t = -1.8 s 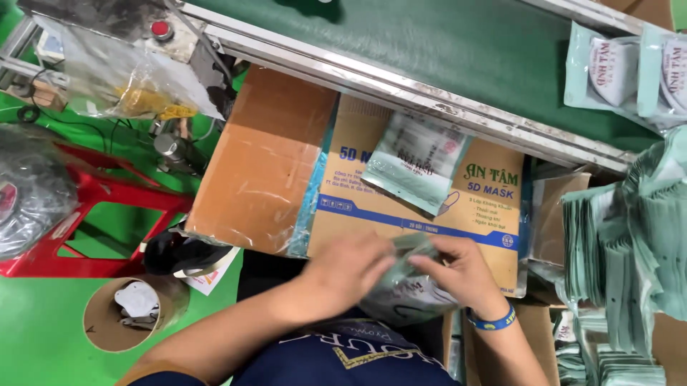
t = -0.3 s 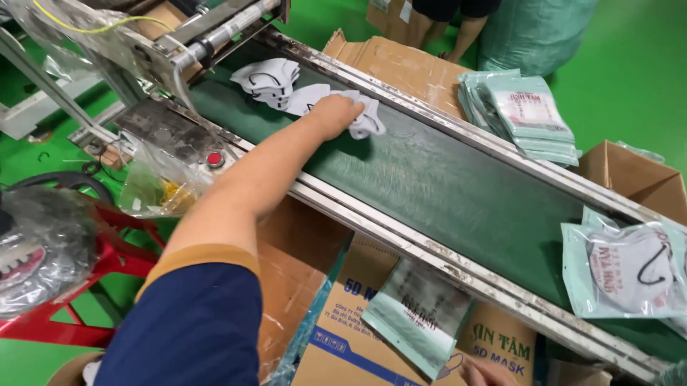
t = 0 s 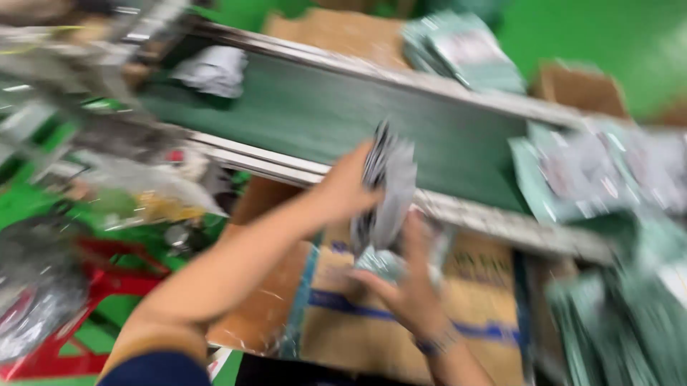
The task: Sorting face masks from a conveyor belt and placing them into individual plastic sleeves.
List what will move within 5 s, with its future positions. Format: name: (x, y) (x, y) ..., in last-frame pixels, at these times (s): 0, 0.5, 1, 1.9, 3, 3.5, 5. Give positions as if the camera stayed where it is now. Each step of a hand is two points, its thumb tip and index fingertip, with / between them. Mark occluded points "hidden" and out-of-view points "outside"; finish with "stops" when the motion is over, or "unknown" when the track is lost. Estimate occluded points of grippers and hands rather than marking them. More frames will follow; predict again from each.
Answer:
stack of grey face masks: (386, 188) (329, 296) (337, 321) (349, 330) (384, 312) (415, 274) (541, 143)
green printed plastic sleeve: (413, 255) (413, 255) (413, 255) (405, 251) (400, 268) (400, 275) (530, 146)
stack of grey face masks: (213, 71) (213, 71) (213, 71) (213, 71) (213, 71) (213, 71) (284, 80)
left hand: (382, 192)/(374, 140) (336, 324)/(350, 284) (340, 337)/(351, 293) (333, 339)/(357, 290) (352, 330)/(371, 310) (359, 300)/(370, 292) (297, 101)/(310, 74)
right hand: (359, 274)/(409, 213) (355, 323)/(367, 296) (350, 336)/(352, 310) (397, 297)/(395, 286) (412, 279)/(400, 272) (358, 329)/(357, 298) unknown

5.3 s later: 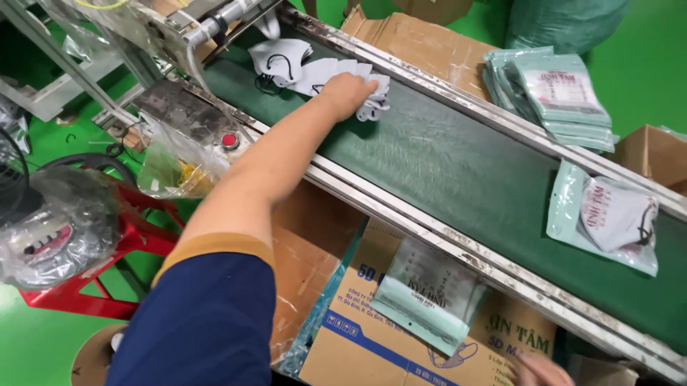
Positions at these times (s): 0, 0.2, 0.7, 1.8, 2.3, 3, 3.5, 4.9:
stack of grey face masks: (352, 88) (421, 122) (413, 346) (382, 381) outside outside outside outside
green printed plastic sleeve: (429, 294) (429, 294) (429, 294) (429, 294) (429, 294) (437, 297) (432, 317) outside
left hand: (360, 95)/(372, 87) (406, 148)/(419, 103) (389, 377)/(420, 300) (372, 379)/(388, 344) (334, 378)/(356, 352) outside/(415, 368) outside/(395, 372) outside
right hand: (507, 356)/(513, 346) (453, 327)/(469, 303) (411, 349)/(427, 330) (396, 383)/(402, 362) (436, 340)/(436, 320) (426, 341)/(429, 323) (437, 328)/(423, 318) outside

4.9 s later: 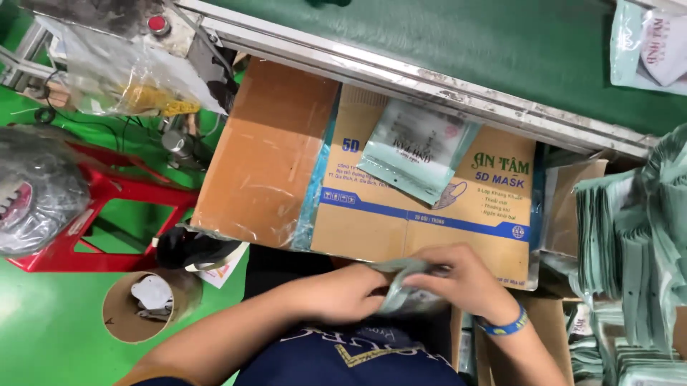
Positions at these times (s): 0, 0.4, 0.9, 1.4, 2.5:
stack of grey face masks: (413, 298) (407, 276) (587, 74) outside outside
green printed plastic sleeve: (411, 289) (409, 266) (575, 59) (572, 8) (572, 8)
stack of grey face masks: hidden hidden outside outside (362, 207)
left hand: (388, 303)/(395, 291) (394, 254)/(390, 245) (524, 26)/outside outside (364, 229)/(374, 178)
right hand: (409, 285)/(405, 270) (425, 256)/(419, 247) (623, 186)/(623, 179) (528, 190)/(534, 182) (377, 240)/(394, 182)

